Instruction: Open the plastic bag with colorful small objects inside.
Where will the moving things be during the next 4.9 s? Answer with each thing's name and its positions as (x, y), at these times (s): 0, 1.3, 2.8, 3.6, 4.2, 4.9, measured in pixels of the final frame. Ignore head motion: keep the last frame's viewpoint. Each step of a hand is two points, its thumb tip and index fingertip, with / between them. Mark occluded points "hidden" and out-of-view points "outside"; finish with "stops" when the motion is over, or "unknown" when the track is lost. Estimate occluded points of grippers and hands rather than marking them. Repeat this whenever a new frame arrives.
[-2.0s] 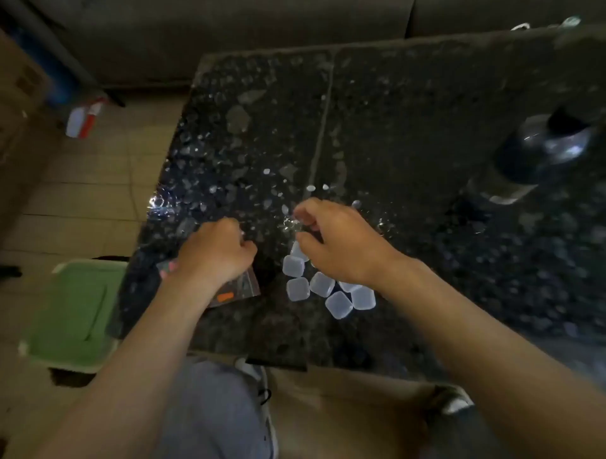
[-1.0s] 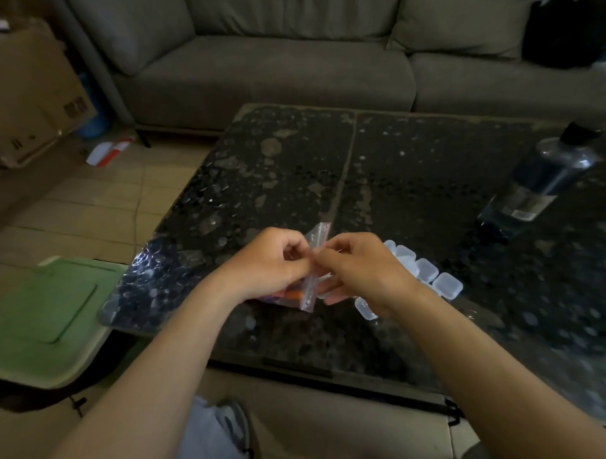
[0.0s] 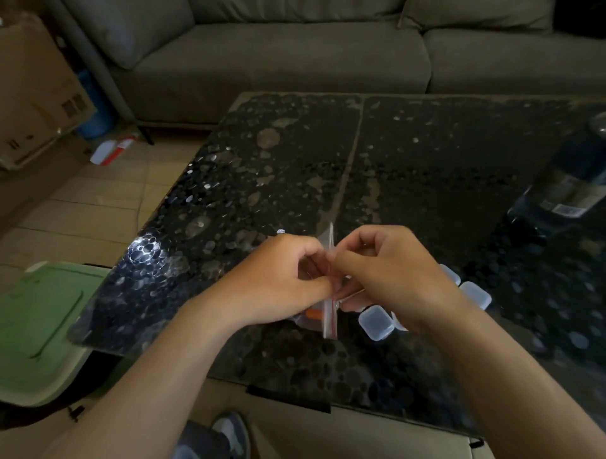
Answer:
clear zip bag of colorful earplugs: (317, 308) (319, 297) (316, 281) (329, 282) (294, 248) (286, 260)
left hand: (337, 280)/(335, 281) (321, 264)/(333, 261) (297, 243)/(305, 239) (330, 322)/(331, 211) (277, 279)/(282, 206) (266, 281)/(280, 215)
right hand: (329, 256)/(331, 263) (331, 261)/(327, 276) (369, 266)/(379, 273) (326, 254)/(340, 279) (342, 247)/(338, 252) (305, 280)/(319, 242)

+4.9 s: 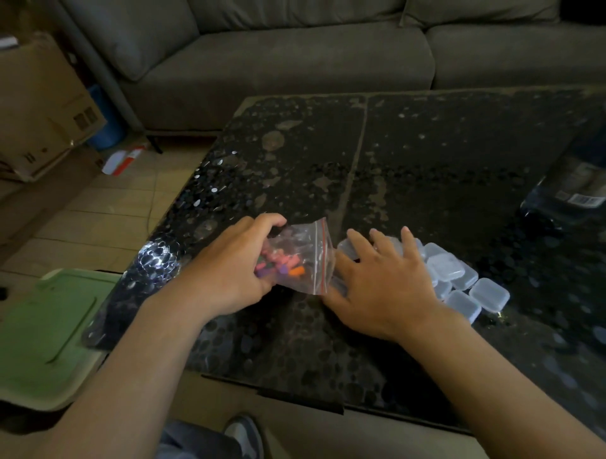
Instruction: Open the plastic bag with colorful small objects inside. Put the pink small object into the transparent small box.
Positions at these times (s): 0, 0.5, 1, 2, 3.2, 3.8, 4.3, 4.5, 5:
clear zip bag of colorful earplugs: (294, 259) (313, 267) (318, 264) (318, 264) (318, 264) (297, 274) (298, 292) stops
small transparent hinged box: hidden (374, 240) (381, 234) (352, 233) (298, 212) (282, 248) (286, 257) stops
left hand: (274, 282)/(287, 216) (297, 280)/(308, 215) (345, 288)/(326, 208) (355, 243)/(345, 208) (282, 210)/(282, 195) (278, 245)/(283, 227) (284, 254)/(288, 240) stops
right hand: (313, 280)/(327, 242) (342, 281)/(355, 238) (379, 239)/(362, 210) (368, 244)/(362, 222) (370, 235)/(365, 223) (330, 264)/(317, 265) (331, 264)/(325, 277) (324, 268)/(322, 278) (322, 272)/(319, 279)

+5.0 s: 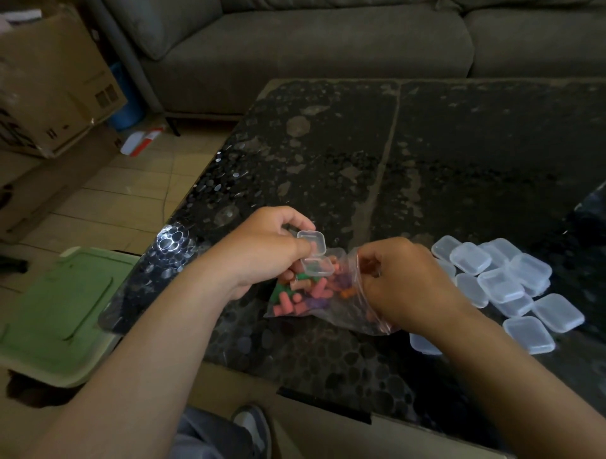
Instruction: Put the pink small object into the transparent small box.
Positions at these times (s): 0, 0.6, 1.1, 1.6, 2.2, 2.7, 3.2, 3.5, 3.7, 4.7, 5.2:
small transparent hinged box: (314, 254) (314, 255) (316, 257) (320, 261) (315, 258) (329, 234) (352, 230) (352, 229) (351, 226) (312, 247) (316, 247)
pink foam earplug: hidden hidden hidden hidden hidden hidden (358, 239) (353, 243) (352, 247) (316, 255) (318, 255)
left hand: (311, 250)/(318, 235) (310, 249)/(317, 235) (316, 250)/(321, 235) (321, 252)/(325, 238) (313, 252)/(320, 237) (321, 229)/(333, 203) (343, 235)/(355, 202) (343, 233)/(355, 200) (349, 239)/(354, 199) (316, 255)/(317, 235) (319, 258)/(319, 234)
right hand: (351, 269)/(347, 276) (356, 266)/(344, 275) (343, 265)/(340, 273) (334, 266)/(334, 269) (349, 259)/(346, 263) (384, 244)/(396, 244) (365, 245)/(357, 233) (357, 248)/(351, 232) (354, 249)/(348, 229) (349, 258)/(343, 269) (347, 260)/(339, 266)

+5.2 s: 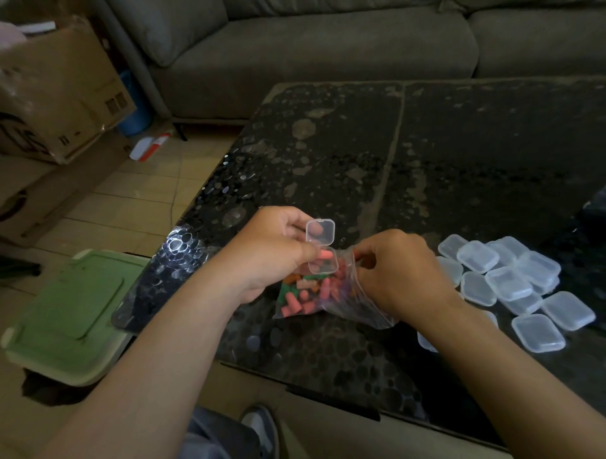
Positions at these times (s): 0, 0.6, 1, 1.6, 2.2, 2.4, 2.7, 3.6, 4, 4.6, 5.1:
clear zip bag of colorful earplugs: (331, 293) (331, 292) (338, 283) (353, 291) stops
small transparent hinged box: (322, 246) (322, 246) (321, 246) (332, 223) (371, 225) (367, 224) (365, 223) (373, 233) (378, 233) (376, 237) (371, 235)
pink foam earplug: (325, 255) (324, 254) (323, 255) (338, 230) (374, 234) (372, 233) (368, 233) (372, 230) hidden hidden hidden
pink foam earplug: hidden hidden hidden (386, 234) (380, 246) (372, 247) (370, 245) (375, 237) (378, 236) (376, 241) (371, 237)
left hand: (326, 257)/(325, 234) (324, 256)/(324, 234) (325, 255)/(325, 233) (341, 234)/(337, 210) (373, 236)/(373, 216) (370, 232)/(369, 212) (366, 233)/(369, 204) (365, 244)/(377, 218) (362, 241)/(372, 223) (363, 245)/(374, 232) (363, 245)/(375, 230)
right hand: (353, 259)/(345, 265) (353, 261)/(346, 270) (371, 250)/(354, 256) (398, 233)/(388, 226) (376, 257)/(380, 242) (383, 249)/(374, 243) (375, 247)/(379, 240) (376, 250)/(364, 210) (385, 244)/(371, 224) (383, 245)/(368, 228) (375, 245)/(365, 225)

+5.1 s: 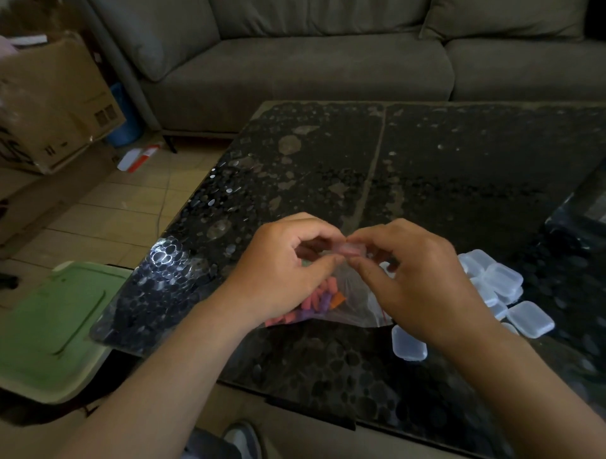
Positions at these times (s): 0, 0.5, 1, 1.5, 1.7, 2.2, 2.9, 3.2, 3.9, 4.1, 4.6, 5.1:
small transparent hinged box: (348, 248) (323, 212) (313, 211) stops
small transparent hinged box: (384, 277) (384, 277) (384, 277) (384, 277) (384, 277) (384, 277) (383, 260) (381, 246) (386, 243) (385, 240) (379, 240) (376, 246)
pink foam earplug: hidden (323, 209) (315, 208) stops
pink foam earplug: (348, 250) (322, 214) (312, 213) stops
left hand: (340, 257)/(350, 243) (306, 223)/(317, 196) (302, 232)/(309, 212) (300, 231)/(306, 209) (300, 226)/(304, 206) (375, 261)/(382, 247) (363, 263)/(369, 253) (370, 254)/(373, 236) (363, 245)/(373, 235) (370, 247)/(377, 231) (370, 252)/(372, 234) (366, 255)/(376, 224)
right hand: (351, 258)/(342, 238) (337, 237)/(326, 198) (317, 226)/(317, 214) (316, 227)/(315, 218) (337, 218)/(329, 210) (399, 264)/(386, 249) (381, 263)/(377, 243) (382, 249)/(376, 232) (394, 243)/(380, 218) (399, 235)/(381, 227) (376, 254)/(373, 232) (380, 262)/(378, 236)

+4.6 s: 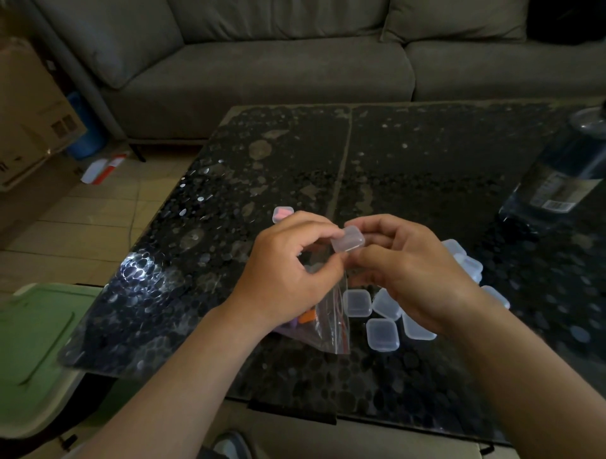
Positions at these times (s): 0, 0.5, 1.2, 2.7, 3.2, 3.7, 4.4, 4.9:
clear zip bag of colorful earplugs: (313, 318) (313, 318) (313, 318) (313, 318) (294, 309) (285, 314) (283, 316) (289, 318)
small transparent hinged box: (347, 239) (345, 245) (345, 243) (317, 242) (274, 271) stops
left hand: (339, 251)/(341, 234) (337, 254)/(343, 224) (338, 255)/(341, 239) (309, 235)/(313, 215) (277, 265)/(279, 247) (278, 269)/(282, 254) (282, 268)/(285, 253) (281, 264)/(285, 249)
right hand: (344, 253)/(341, 232) (350, 260)/(345, 235) (341, 255)/(340, 225) (350, 249)/(346, 236) (318, 291)/(319, 295) (294, 292)/(298, 294) (293, 290)/(305, 292) (325, 272)/(323, 270)

